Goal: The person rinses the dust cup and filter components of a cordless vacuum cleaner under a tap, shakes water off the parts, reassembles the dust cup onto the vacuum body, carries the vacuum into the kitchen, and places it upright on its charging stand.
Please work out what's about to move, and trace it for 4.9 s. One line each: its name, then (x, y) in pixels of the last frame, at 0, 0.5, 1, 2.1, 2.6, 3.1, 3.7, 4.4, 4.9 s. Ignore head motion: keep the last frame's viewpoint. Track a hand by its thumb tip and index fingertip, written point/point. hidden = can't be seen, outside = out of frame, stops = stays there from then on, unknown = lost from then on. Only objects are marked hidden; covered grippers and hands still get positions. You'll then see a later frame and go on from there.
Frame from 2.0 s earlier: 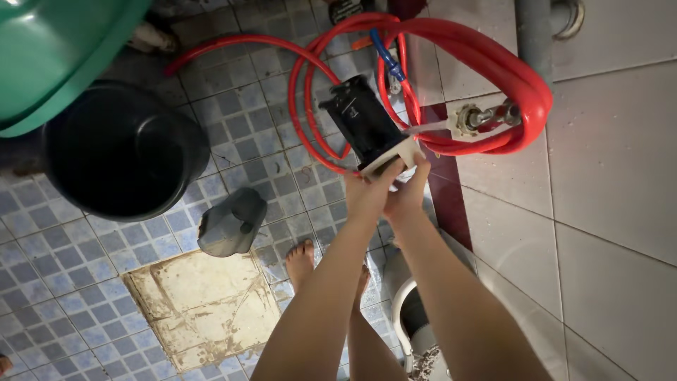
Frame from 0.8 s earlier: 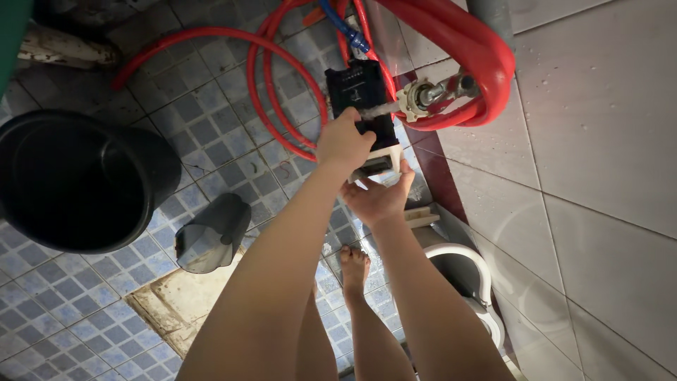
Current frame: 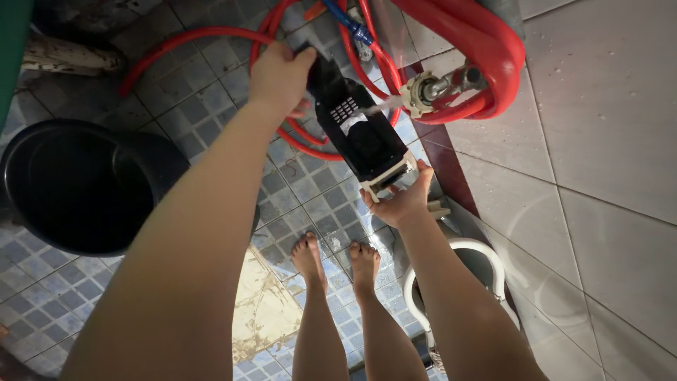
black and cream vacuum filter frame: (365, 138) (371, 144) (382, 174) (364, 138) (352, 133) (337, 147) (337, 125) (352, 92) (353, 94)
small black square mesh filter: (390, 180) (382, 188) (392, 210) hidden hidden hidden hidden hidden (381, 127)
left hand: (309, 52)/(298, 60) (363, 101)/(368, 101) (362, 134)/(357, 127) (378, 172)/(346, 156) (362, 182)/(351, 171) (328, 202)/(288, 174) (329, 186)/(296, 163) (361, 139)/(322, 142) (360, 115)/(380, 124)
right hand: (422, 161)/(384, 174) (417, 179)/(375, 182) (429, 199)/(389, 189) (352, 202)/(408, 174) (350, 212)/(394, 176) (386, 109)/(378, 96) (379, 72)/(382, 82) (436, 99)/(408, 95) (401, 132)/(399, 127)

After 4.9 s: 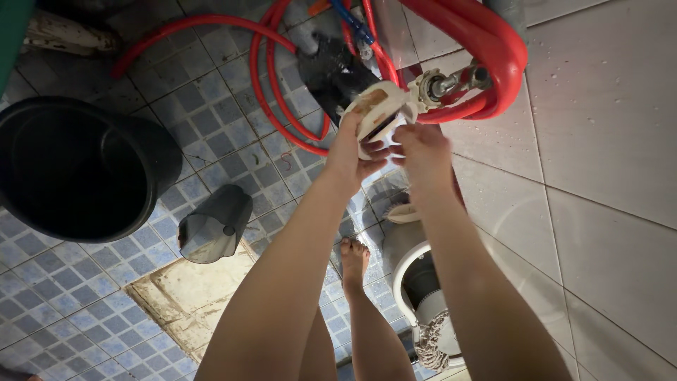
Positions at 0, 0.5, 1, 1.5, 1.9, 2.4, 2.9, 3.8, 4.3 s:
black and cream vacuum filter frame: (354, 93) (356, 111) (353, 111) (384, 112) (354, 107) (301, 161) (306, 180) (312, 177) (314, 178)
small black square mesh filter: (380, 126) (365, 117) (380, 124) (446, 143) (423, 123) (385, 94) (376, 90) (377, 89) (384, 87)
left hand: (361, 114)/(378, 124) (337, 115)/(374, 128) (330, 112)/(364, 133) (353, 106)/(398, 133) (323, 108)/(368, 125) (271, 169)/(317, 172) (281, 187)/(322, 191) (288, 184)/(329, 189) (289, 183)/(330, 189)
right hand: (399, 131)/(397, 127) (352, 140)/(382, 92) (367, 154)/(395, 115) (467, 165)/(446, 136) (436, 141)/(422, 106) (377, 130)/(400, 71) (396, 108)/(387, 94) (387, 97)/(380, 88) (419, 82)/(404, 67)

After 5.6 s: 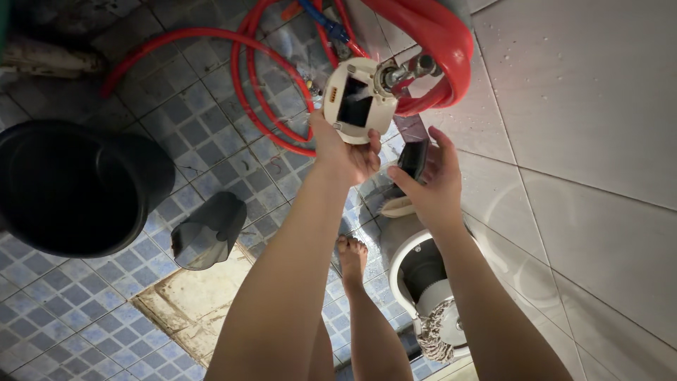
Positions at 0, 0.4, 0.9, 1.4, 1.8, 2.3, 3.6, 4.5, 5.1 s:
black and cream vacuum filter frame: (358, 99) (342, 98) (335, 98) (339, 102) (343, 109) (339, 89) (319, 127) (325, 79) (320, 83)
small black square mesh filter: (413, 160) (411, 170) (410, 186) (411, 193) (413, 196) (414, 196) (352, 76) (393, 162) (354, 137)
left hand: (324, 105)/(371, 118) (317, 98)/(361, 115) (301, 101)/(349, 119) (309, 108)/(354, 124) (311, 111)/(357, 131) (346, 127)/(332, 131) (319, 192)/(293, 156) (317, 141)/(288, 106) (299, 144)/(273, 103)
right hand: (393, 173)/(428, 132) (389, 181)/(421, 144) (391, 195)/(421, 161) (392, 201)/(421, 169) (395, 204)/(424, 172) (396, 205)/(424, 171) (327, 105)/(331, 76) (385, 149)/(382, 139) (344, 132)/(342, 114)

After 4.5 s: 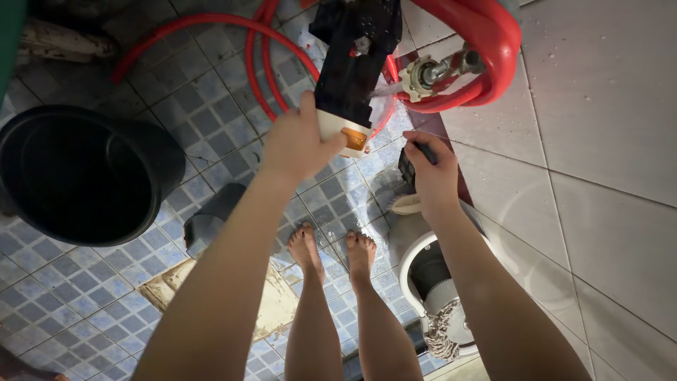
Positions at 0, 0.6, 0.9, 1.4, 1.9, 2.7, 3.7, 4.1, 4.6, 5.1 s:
black and cream vacuum filter frame: (351, 74) (345, 78) (340, 83) (345, 78) (348, 77) (337, 72) (395, 139) (388, 127) (384, 144) (397, 167)
small black square mesh filter: (416, 161) (375, 134) (378, 123) hidden hidden hidden (386, 205) (387, 203) (400, 219) (412, 245)
left hand: (340, 137)/(311, 101) (321, 141)/(297, 98) (320, 144)/(296, 104) (347, 136)/(311, 114) (354, 130)/(317, 107) (342, 123)/(307, 112) (369, 50)/(373, 45) (332, 54)/(310, 26) (320, 34)/(318, 22) (358, 85)/(341, 53)
right hand: (408, 147)/(405, 137) (365, 128)/(363, 110) (372, 131)/(360, 110) (397, 133)/(376, 107) (399, 140)/(381, 103) (397, 127)/(372, 103) (393, 190)/(383, 167) (409, 194)/(383, 169) (404, 210)/(386, 185) (416, 232)/(402, 209)

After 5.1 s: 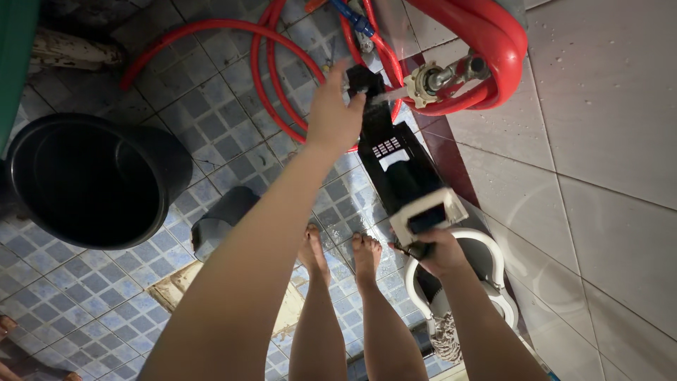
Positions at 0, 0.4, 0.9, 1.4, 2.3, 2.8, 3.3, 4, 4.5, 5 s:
black and cream vacuum filter frame: (402, 171) (363, 126) (320, 95) (321, 117) (338, 121) (361, 131) (374, 133) (366, 119) (345, 112) (352, 153)
small black square mesh filter: (418, 249) (403, 168) (390, 109) (379, 123) (360, 126) (382, 139) (392, 138) (374, 121) (338, 158) hidden
left hand: (363, 91)/(346, 59) (346, 124)/(335, 116) (322, 105)/(309, 105) (320, 130)/(306, 137) (354, 137)/(316, 117) (345, 117)/(335, 122) (356, 143)/(336, 113) (365, 77)/(337, 55) (341, 123)/(342, 122) (343, 195)/(299, 149)
right hand: (423, 236)/(408, 213) (388, 146)/(391, 147) (389, 104)/(386, 89) (362, 118)/(389, 111) (370, 124)/(380, 115) (401, 135)/(406, 125) (415, 135)/(418, 132) (397, 112)/(395, 110) (385, 112)/(375, 129) (395, 79)/(382, 87)

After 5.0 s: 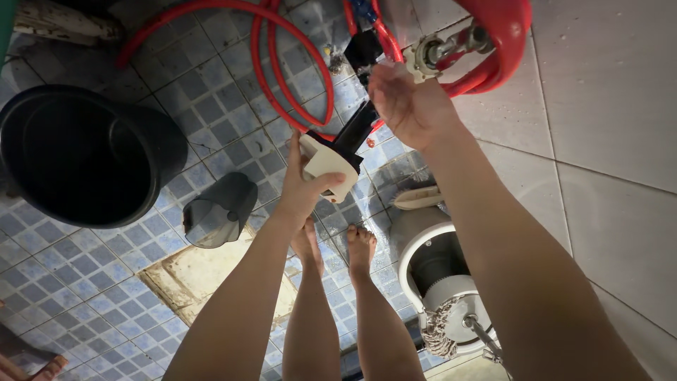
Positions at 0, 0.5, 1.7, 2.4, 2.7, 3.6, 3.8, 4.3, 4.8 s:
black and cream vacuum filter frame: (349, 138) (360, 109) (317, 121) (364, 111) (376, 106) (383, 150) (386, 168) (390, 189) (373, 176)
small black square mesh filter: hidden hidden (297, 174) hidden hidden (386, 196) (386, 206) (391, 242) (375, 232)
left hand: (338, 179)/(296, 132) (354, 153)/(304, 102) (308, 180)/(280, 128) (324, 155)/(337, 150) (312, 125)/(304, 120) (320, 68)/(308, 46) (328, 44)/(355, 23) (401, 73)/(410, 36) (345, 63)/(340, 65)
right hand: (395, 61)/(382, 68) (370, 116)/(397, 100) (406, 48)/(393, 55) (340, 154)/(352, 150) (347, 165)/(415, 135) (434, 179)/(384, 174) (435, 183)/(377, 177) (445, 226)/(384, 220) (428, 211)/(376, 205)

